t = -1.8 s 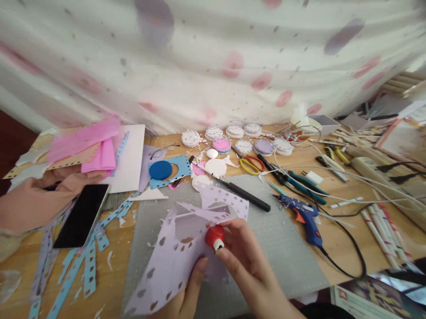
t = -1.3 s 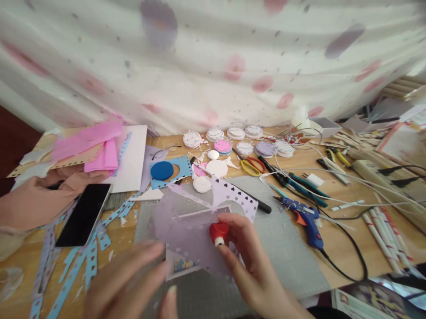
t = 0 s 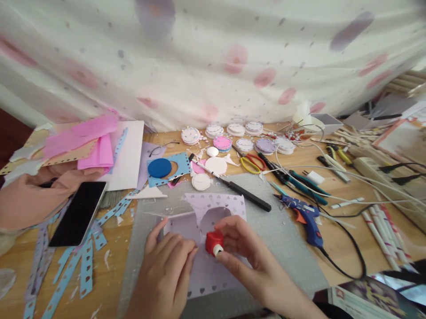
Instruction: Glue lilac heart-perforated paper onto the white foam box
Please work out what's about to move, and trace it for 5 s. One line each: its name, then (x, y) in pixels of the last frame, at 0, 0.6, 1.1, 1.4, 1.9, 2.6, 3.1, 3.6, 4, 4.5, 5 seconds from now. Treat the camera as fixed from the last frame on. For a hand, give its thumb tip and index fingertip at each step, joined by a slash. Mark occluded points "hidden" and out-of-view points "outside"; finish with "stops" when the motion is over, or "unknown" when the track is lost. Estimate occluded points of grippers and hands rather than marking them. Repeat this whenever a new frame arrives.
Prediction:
lilac heart-perforated paper sheet: (203, 244) (202, 243) (202, 244) (201, 248) (200, 243) (200, 227) (190, 259) (181, 218) (196, 239) (197, 235) (200, 239)
red craft punch: (214, 243) (211, 243) (211, 250) (210, 245) (209, 244) (211, 244) (180, 223) (169, 232) (183, 257) (180, 250) (186, 256)
left hand: (188, 252)/(199, 256) (188, 251)/(200, 255) (188, 253)/(201, 252) (188, 258)/(204, 255) (190, 254)/(197, 252) (200, 253)/(194, 237) (180, 228)/(178, 213) (168, 236)/(169, 224) (186, 265)/(181, 242) (179, 253)/(181, 238) (187, 253)/(192, 245)
right hand: (220, 252)/(218, 233) (213, 255)/(211, 241) (214, 263)/(211, 243) (211, 260)/(205, 235) (211, 257)/(208, 233) (209, 258)/(197, 234) (264, 296)/(243, 280) unknown

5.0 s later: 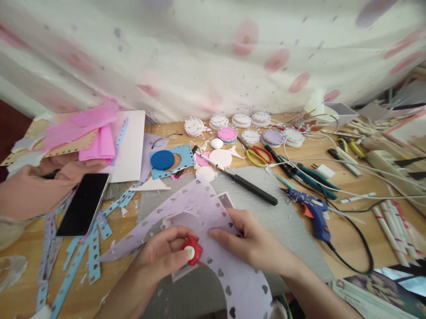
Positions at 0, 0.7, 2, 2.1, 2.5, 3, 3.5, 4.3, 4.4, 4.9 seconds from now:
lilac heart-perforated paper sheet: (206, 232) (205, 215) (210, 213) (210, 216) (212, 217) (214, 220) (214, 223) (215, 215) (216, 215) (218, 210)
red craft punch: (192, 250) (183, 207) (196, 213) (196, 216) (195, 216) (196, 219) (196, 222) (199, 226) (200, 227) (203, 223)
left hand: (193, 247)/(197, 238) (183, 201)/(189, 200) (201, 213)/(198, 205) (201, 216)/(198, 208) (204, 219)/(201, 215) (205, 221)/(203, 216) (205, 230)/(201, 224) (205, 231)/(205, 225) (204, 233)/(205, 228) (209, 228)/(209, 227)
right hand: (209, 231)/(207, 237) (208, 204)/(202, 204) (207, 205)/(203, 207) (206, 207)/(203, 210) (206, 208)/(203, 211) (207, 211)/(205, 214) (207, 212)/(205, 216) (209, 256)/(205, 231) (209, 253)/(209, 234) (210, 247)/(213, 230)

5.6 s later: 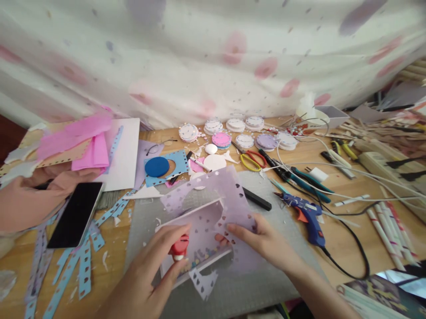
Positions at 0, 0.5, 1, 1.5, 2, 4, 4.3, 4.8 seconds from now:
lilac heart-perforated paper sheet: (233, 208) (217, 207) (235, 215) (237, 210) (237, 210) (237, 210) (227, 210) (241, 249)
red craft punch: (179, 245) (161, 212) (165, 232) (203, 268) (207, 268) (165, 219) (160, 198) (170, 217)
white foam box: (196, 241) (182, 220) (180, 218) (180, 218) (180, 218) (184, 212) (176, 200) (171, 204)
left hand: (180, 261)/(189, 230) (168, 220)/(168, 205) (165, 226)/(176, 221) (210, 280)/(211, 251) (211, 277)/(208, 249) (173, 218)/(171, 203) (168, 199)/(166, 185) (181, 221)/(183, 201)
right hand: (226, 226)/(223, 231) (212, 211)/(210, 213) (247, 208)/(255, 196) (210, 261)/(217, 267) (216, 237)/(221, 270) (248, 242)/(243, 230) (235, 207)/(236, 202) (253, 238)/(247, 239)

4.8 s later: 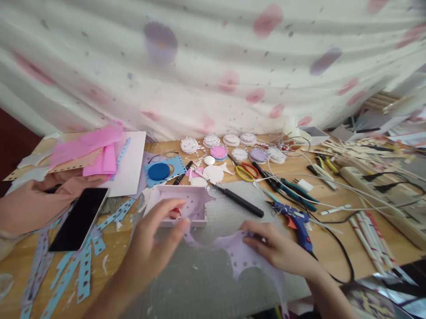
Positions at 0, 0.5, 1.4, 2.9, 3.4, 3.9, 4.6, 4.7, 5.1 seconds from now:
lilac heart-perforated paper sheet: (236, 250) (228, 277) (215, 266) (208, 250) (207, 252) (207, 253) (206, 258) (193, 258) (182, 260)
small curved lilac paper piece: hidden hidden hidden hidden hidden hidden (230, 230) (228, 228) (248, 229)
white foam box: (176, 206) (176, 206) (178, 207) (153, 197) stops
black craft knife: (240, 201) (240, 201) (235, 236) (215, 235) (216, 241) (244, 276) (252, 201) stops
left hand: (185, 218)/(187, 202) (189, 274)/(189, 295) (175, 229)/(181, 227) (202, 239)/(198, 214) (202, 238)/(197, 214) (202, 238)/(197, 214) (203, 240)/(201, 221) (202, 246)/(201, 222) (200, 261)/(202, 230)
right hand: (247, 239)/(242, 241) (231, 224)/(223, 220) (243, 254)/(237, 239) (222, 251)/(214, 223) (228, 274)/(217, 235) (254, 287)/(239, 255) (226, 222)/(231, 207) (220, 226)/(223, 216) (240, 225)/(245, 229)

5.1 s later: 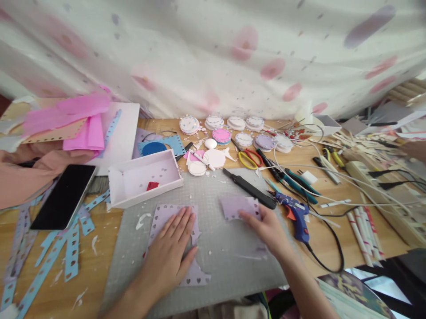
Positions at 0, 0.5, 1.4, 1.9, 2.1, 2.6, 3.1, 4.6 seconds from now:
lilac heart-perforated paper sheet: (174, 244) (161, 272) stops
small curved lilac paper piece: (246, 217) (248, 233) (259, 232) (231, 201) (224, 203) (220, 207) (217, 211) (216, 209)
red craft punch: (152, 186) (152, 186) (190, 230) (189, 212) (183, 203) (182, 210) (187, 214) (187, 215)
white foam box: (145, 179) (146, 176) (191, 224) (194, 216) stops
left hand: (194, 245)/(197, 216) (148, 204)/(148, 191) (201, 240)/(190, 236) (191, 211)/(193, 206) (181, 193)/(188, 194) (187, 215)/(185, 198) (194, 220)/(188, 203) (196, 217)/(189, 205)
right hand: (238, 213)/(242, 217) (240, 224)/(241, 228) (253, 222)/(255, 228) (228, 195)/(229, 186) (220, 196)/(222, 180) (218, 201)/(220, 187) (214, 210)/(213, 192) (211, 207)/(212, 193)

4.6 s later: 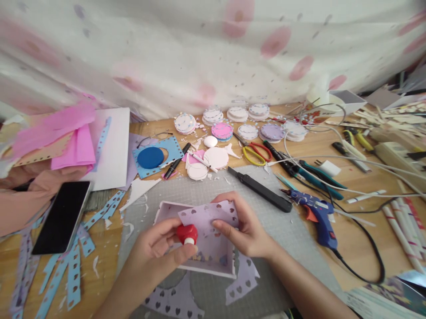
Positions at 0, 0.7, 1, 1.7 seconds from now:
small curved lilac paper piece: (220, 226) (226, 252) stops
red craft punch: (187, 235) (198, 252) (197, 256) (196, 251)
left hand: (196, 240)/(188, 221) (200, 258)/(197, 239) (198, 261)/(199, 248) (203, 256)/(203, 245)
right hand: (214, 222)/(214, 207) (209, 316)/(190, 219) (193, 305)/(184, 241) (190, 280)/(184, 257)

